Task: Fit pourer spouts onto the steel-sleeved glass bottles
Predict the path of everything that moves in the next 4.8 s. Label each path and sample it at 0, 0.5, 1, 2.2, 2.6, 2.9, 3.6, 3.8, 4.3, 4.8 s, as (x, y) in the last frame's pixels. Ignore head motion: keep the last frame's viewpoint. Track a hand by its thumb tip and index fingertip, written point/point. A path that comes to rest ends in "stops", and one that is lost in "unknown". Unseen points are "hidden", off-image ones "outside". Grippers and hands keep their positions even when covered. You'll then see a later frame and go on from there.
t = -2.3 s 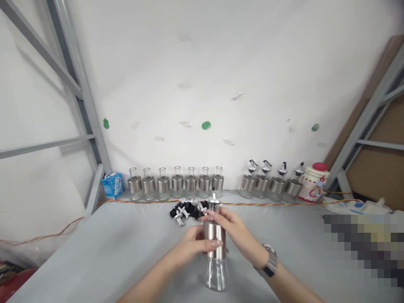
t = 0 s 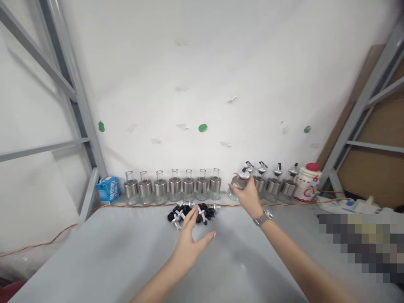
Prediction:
steel-sleeved glass bottle with spout: (239, 184) (234, 185) stops
open steel-sleeved glass bottle: (215, 185) (215, 185) (215, 185) (191, 209) (189, 208) (190, 208) (188, 209) (186, 208) (157, 200) (158, 203)
right hand: (231, 185)/(239, 176) (229, 182)/(236, 177) (230, 190)/(234, 191) (221, 186)/(223, 179) (227, 175)/(238, 168) (225, 177)/(236, 167) (227, 179)/(234, 168) (227, 179)/(235, 167) (221, 212)/(217, 208) (220, 216)/(212, 203)

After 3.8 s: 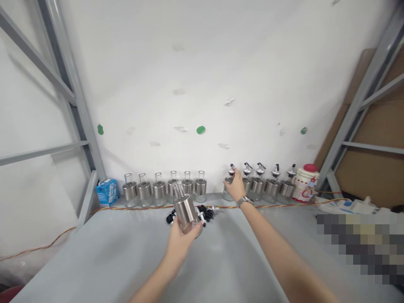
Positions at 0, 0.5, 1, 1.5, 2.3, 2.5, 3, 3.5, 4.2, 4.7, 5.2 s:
open steel-sleeved glass bottle: (185, 210) (156, 202) (157, 205) stops
silver pourer spout: (215, 209) (215, 209) (215, 209) (220, 212) (220, 213) (217, 214) (214, 219) (215, 214) (209, 224) stops
black pourer stopper: hidden hidden hidden hidden (193, 221) (193, 221) (196, 226) (197, 226) (206, 235) stops
left hand: (200, 222)/(192, 213) (165, 209)/(155, 201) (168, 212)/(156, 204) (174, 209)/(169, 197) (192, 228)/(199, 220) (194, 226)/(196, 220) (200, 229)/(199, 226) (197, 216)/(201, 224) (204, 222)/(211, 234) (208, 231)/(209, 236) (206, 227)/(205, 235)
right hand: (226, 181)/(234, 168) (220, 213)/(216, 209) (219, 217)/(211, 204) (222, 216)/(217, 211) (219, 216)/(217, 208) (214, 218)/(213, 212) (212, 217)/(209, 217) (218, 215)/(216, 211) (211, 219)/(207, 222) (211, 220)/(206, 222) (211, 221)/(205, 225)

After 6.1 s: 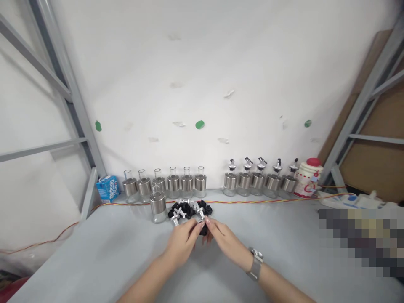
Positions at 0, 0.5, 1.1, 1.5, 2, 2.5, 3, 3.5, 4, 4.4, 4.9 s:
silver pourer spout: (205, 222) (203, 229) (203, 234) (204, 241) (202, 227) (207, 231) (205, 228) (206, 234) (207, 231) (205, 222) (206, 229)
black pourer stopper: (204, 230) (206, 237) (207, 243) (207, 245) (205, 228) (212, 237) (207, 232) (208, 241) (209, 239) (204, 233) (211, 238)
left hand: (201, 226)/(200, 238) (205, 228)/(197, 240) (209, 233)/(201, 248) (209, 233)/(198, 251) (201, 222)/(203, 237) (208, 233)/(203, 248) (203, 226)/(204, 242) (205, 230)/(210, 246) (205, 228)/(210, 242) (198, 226)/(208, 239) (205, 235)/(204, 250)
right hand: (207, 220)/(203, 232) (198, 248)/(199, 239) (201, 252)/(199, 252) (203, 253)/(199, 255) (204, 233)/(205, 242) (204, 243)/(202, 250) (212, 224)/(210, 247) (207, 225)/(210, 251) (209, 222)/(211, 245) (217, 219)/(212, 235) (213, 224)/(212, 238)

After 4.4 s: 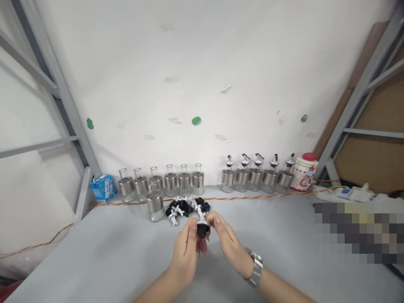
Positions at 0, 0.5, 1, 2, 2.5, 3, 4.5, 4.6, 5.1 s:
silver pourer spout: (203, 220) (204, 226) (205, 228) (197, 223) (199, 221) (202, 224) (202, 225) (203, 227) (205, 227)
black pourer stopper: (202, 231) (209, 235) (205, 223) (198, 232) (199, 224) (203, 229) (206, 235) (208, 237) (205, 225)
left hand: (195, 223)/(206, 237) (203, 232)/(202, 247) (193, 214)/(206, 240) (195, 217)/(200, 227) (195, 218)/(198, 229) (199, 222)/(197, 234) (199, 231)/(201, 236) (201, 232)/(201, 239) (194, 218)/(199, 235)
right hand: (215, 216)/(209, 233) (210, 221)/(209, 236) (205, 212)/(207, 234) (201, 217)/(200, 234) (206, 220)/(203, 233) (205, 222)/(201, 233) (206, 224)/(205, 234) (207, 223)/(208, 236) (206, 214)/(205, 230)

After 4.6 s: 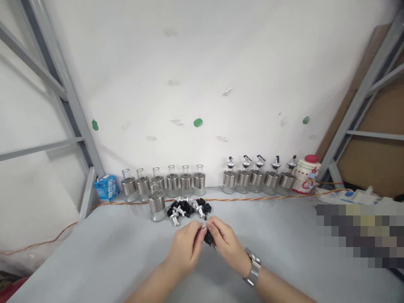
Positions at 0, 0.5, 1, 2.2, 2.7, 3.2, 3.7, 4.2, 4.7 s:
silver pourer spout: (205, 227) (206, 227) (207, 228) (204, 223) (199, 222) (205, 225) (203, 220) (206, 215) (204, 222)
black pourer stopper: (209, 237) (206, 226) (207, 225) (205, 220) (199, 221) (205, 228) (206, 219) (211, 213) (204, 218)
left hand: (202, 232)/(203, 240) (196, 219)/(201, 235) (202, 223)/(204, 238) (199, 214)/(200, 233) (195, 217)/(199, 227) (201, 223)/(202, 236) (194, 217)/(202, 229) (195, 215)/(202, 229) (203, 225)/(201, 235)
right hand: (208, 224)/(209, 237) (208, 215)/(207, 230) (208, 215)/(204, 229) (209, 212)/(205, 231) (205, 219)/(202, 232) (207, 219)/(206, 230) (206, 213)/(203, 225) (208, 212)/(209, 224) (206, 214)/(205, 225)

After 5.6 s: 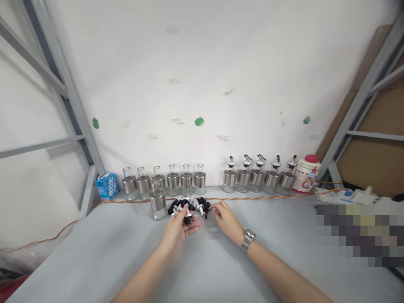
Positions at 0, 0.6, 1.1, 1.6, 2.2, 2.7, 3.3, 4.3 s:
silver pourer spout: (188, 214) (190, 215) (191, 215) (193, 216) (200, 223) (207, 229) stops
black pourer stopper: (187, 221) (190, 224) (191, 225) (192, 226) (199, 232) hidden hidden hidden
small black spout cap: (206, 216) (207, 216) (209, 212) (208, 218) (209, 207) (205, 216) stops
left hand: (188, 205)/(193, 212) (198, 215)/(195, 216) (200, 216)/(195, 217) (200, 217)/(196, 218) (210, 227)/(207, 223) (217, 235)/(213, 234) stops
right hand: (214, 211)/(209, 210) (209, 217)/(207, 217) (212, 213)/(210, 213) (210, 219)/(211, 216) (212, 206)/(209, 208) (206, 215)/(205, 217) stops

